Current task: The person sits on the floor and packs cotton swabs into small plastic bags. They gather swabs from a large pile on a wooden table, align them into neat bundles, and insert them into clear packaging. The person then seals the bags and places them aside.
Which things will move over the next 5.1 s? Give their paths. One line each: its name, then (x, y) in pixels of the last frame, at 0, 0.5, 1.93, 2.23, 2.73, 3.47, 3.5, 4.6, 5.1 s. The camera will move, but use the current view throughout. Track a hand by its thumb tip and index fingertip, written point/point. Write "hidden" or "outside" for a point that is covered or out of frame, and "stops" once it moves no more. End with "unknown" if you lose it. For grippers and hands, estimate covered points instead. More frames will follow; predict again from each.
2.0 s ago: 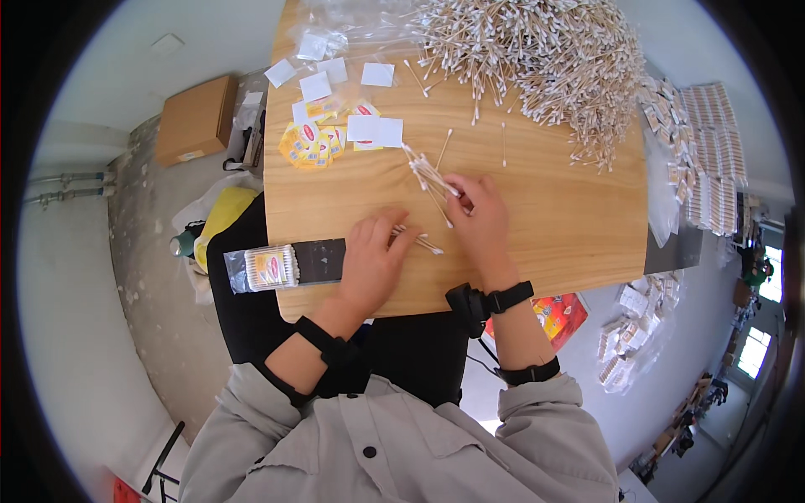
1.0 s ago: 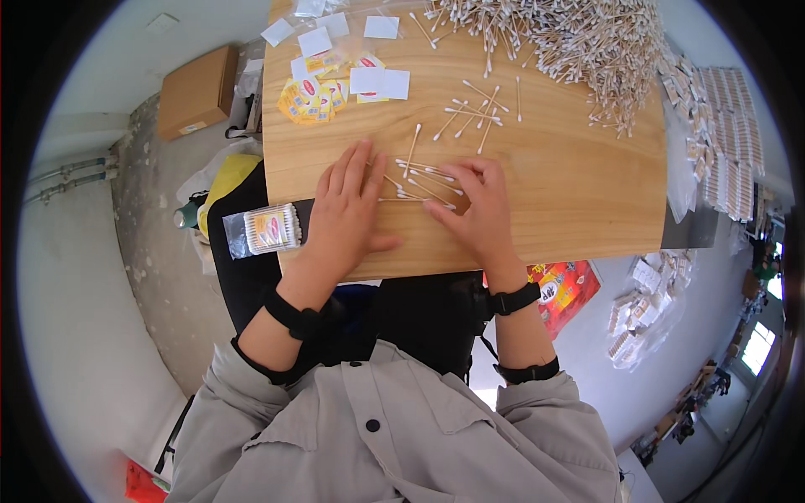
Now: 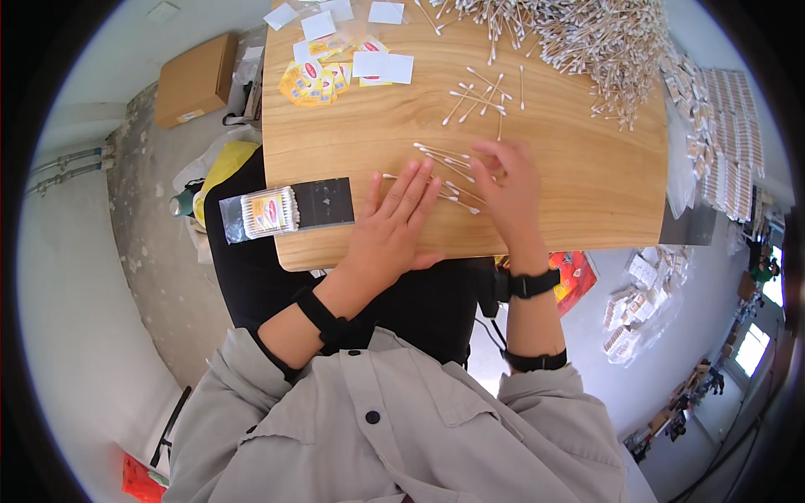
bundle of cotton swabs: (447, 180) (442, 182) (451, 181) (458, 184) (427, 190) (414, 189) (413, 188) (420, 190) (422, 189)
left hand: (435, 258)/(435, 179) (419, 276)/(429, 203) (444, 256)/(442, 176) (439, 252)/(453, 162) (429, 238)/(410, 160) (411, 229)/(381, 158) (412, 231)/(381, 160) (434, 249)/(413, 166) (435, 247)/(414, 167)
right hand: (469, 166)/(475, 155) (465, 212)/(472, 206) (487, 187)/(494, 174) (526, 173)/(515, 148) (483, 185)/(473, 154) (489, 182)/(474, 148) (487, 182)/(474, 148) (498, 112)/(500, 107) (459, 148)/(457, 139)

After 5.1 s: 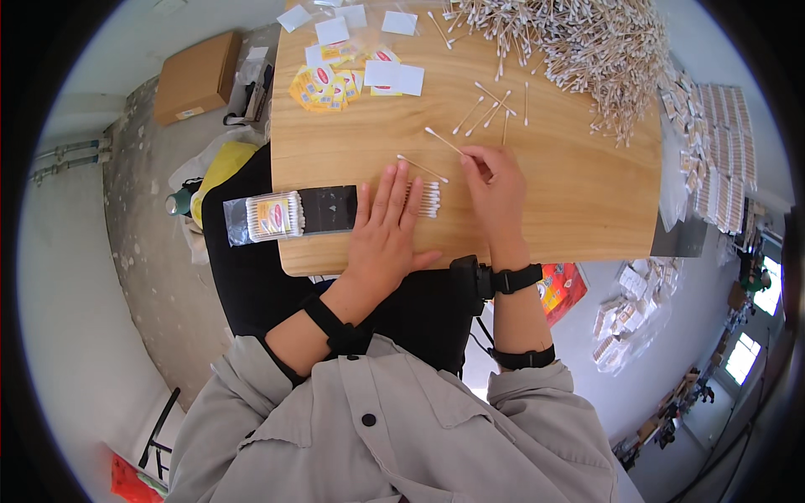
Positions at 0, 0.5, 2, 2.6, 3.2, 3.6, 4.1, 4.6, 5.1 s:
bundle of cotton swabs: (425, 199) (423, 195) (418, 192) (380, 203) (383, 203) (366, 203) (357, 205) (341, 204) (355, 203)
left hand: (435, 256)/(418, 177) (436, 253)/(417, 177) (422, 239)/(395, 162) (395, 244)/(360, 179) (406, 248)/(362, 179) (384, 240)/(345, 177) (382, 243)/(341, 179) (325, 230)/(304, 182) (382, 257)/(343, 189)
right hand: (462, 161)/(461, 151) (458, 145)/(461, 132) (474, 175)/(461, 149) (409, 180)/(403, 152) (440, 148)/(443, 137) (394, 178)/(380, 154) (374, 171)/(375, 137) (371, 168)/(368, 138) (368, 167)/(367, 138)

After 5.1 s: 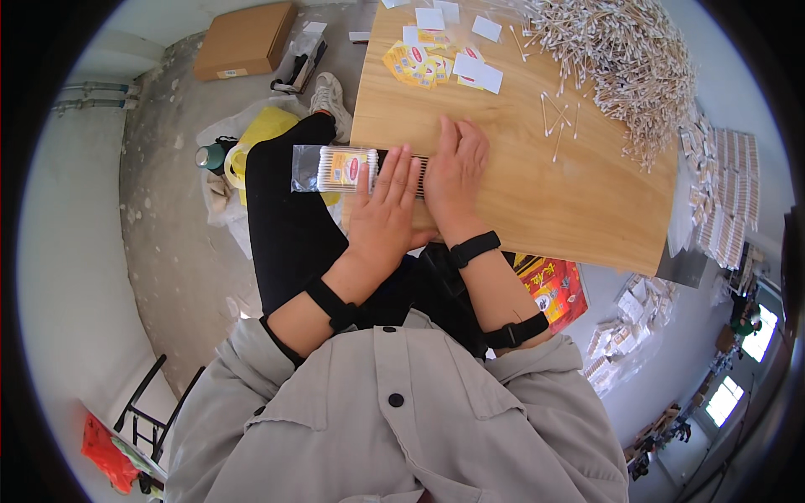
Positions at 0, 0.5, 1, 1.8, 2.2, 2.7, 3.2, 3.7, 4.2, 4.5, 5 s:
clear plastic swab bag with yellow label: (340, 169) (340, 169) (340, 169) (343, 175) (342, 175) (349, 176) (350, 177) (351, 173) stops
bundle of cotton swabs: (421, 176) (426, 176) (420, 167) (402, 178) (401, 177) (402, 175) (391, 174) stops
left hand: (435, 232)/(414, 161) (436, 234)/(416, 161) (431, 235)/(413, 164) (319, 154)/(285, 133) (312, 149)/(307, 152) (314, 152)/(331, 158) (316, 150)/(332, 158) (316, 146)/(329, 156) (321, 146)/(330, 154) (316, 144)/(331, 156) (322, 146)/(334, 163)
right hand: (439, 146)/(445, 120) (468, 161)/(481, 132) (439, 149)/(446, 121) (434, 147)/(438, 120) (435, 146)/(439, 121) (437, 146)/(440, 121) (420, 145)/(424, 118) (413, 143)/(416, 115) (405, 140)/(407, 114) (450, 158)/(451, 137) (430, 159)/(432, 136)

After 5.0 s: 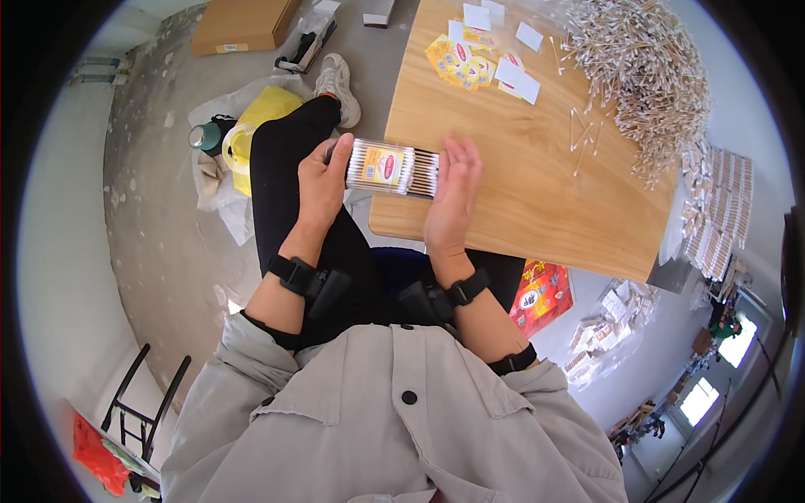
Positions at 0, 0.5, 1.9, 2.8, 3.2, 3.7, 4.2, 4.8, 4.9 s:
clear plastic swab bag with yellow label: (380, 167) (381, 170) (378, 173) (378, 168) (359, 166) (357, 165) (249, 162) (363, 195) (369, 196)
left hand: (349, 136)/(357, 155) (351, 140)/(358, 162) (354, 133)/(351, 162) (363, 166)/(359, 160) (377, 160)/(371, 150) (373, 156)/(370, 149) (281, 153)/(275, 137) (388, 198)/(393, 177) (396, 197)/(400, 176)
right hand: (468, 165)/(466, 140) (439, 162)/(444, 136) (434, 130)/(427, 103) (442, 143)/(435, 116) (403, 132)/(397, 106) (399, 131)/(392, 102) (294, 115)/(286, 74) (420, 217)/(424, 197) (428, 217)/(434, 199)

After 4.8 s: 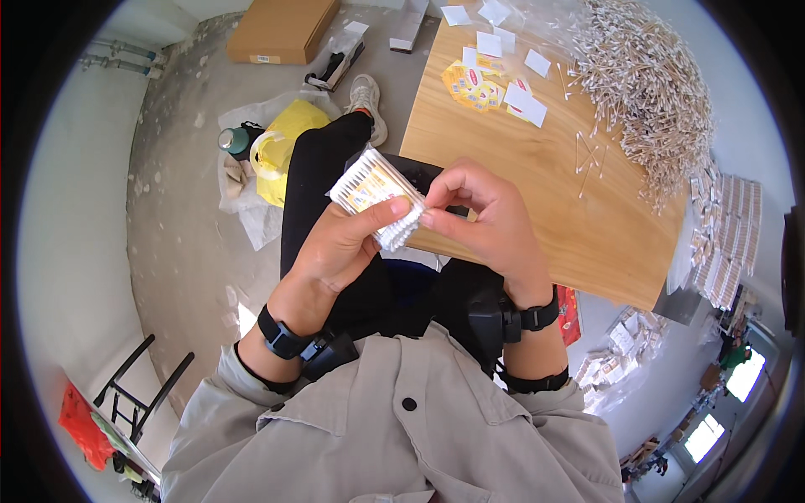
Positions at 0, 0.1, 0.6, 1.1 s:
clear plastic swab bag with yellow label: (375, 196) (380, 197) (442, 203) (457, 182)
left hand: (396, 200)/(403, 183) (404, 199)/(409, 182) (460, 203)/(462, 188) (471, 175)/(473, 165)
right hand: (424, 218)/(429, 201) (431, 218)/(438, 203) (481, 227)/(487, 213) (489, 216)/(497, 206)

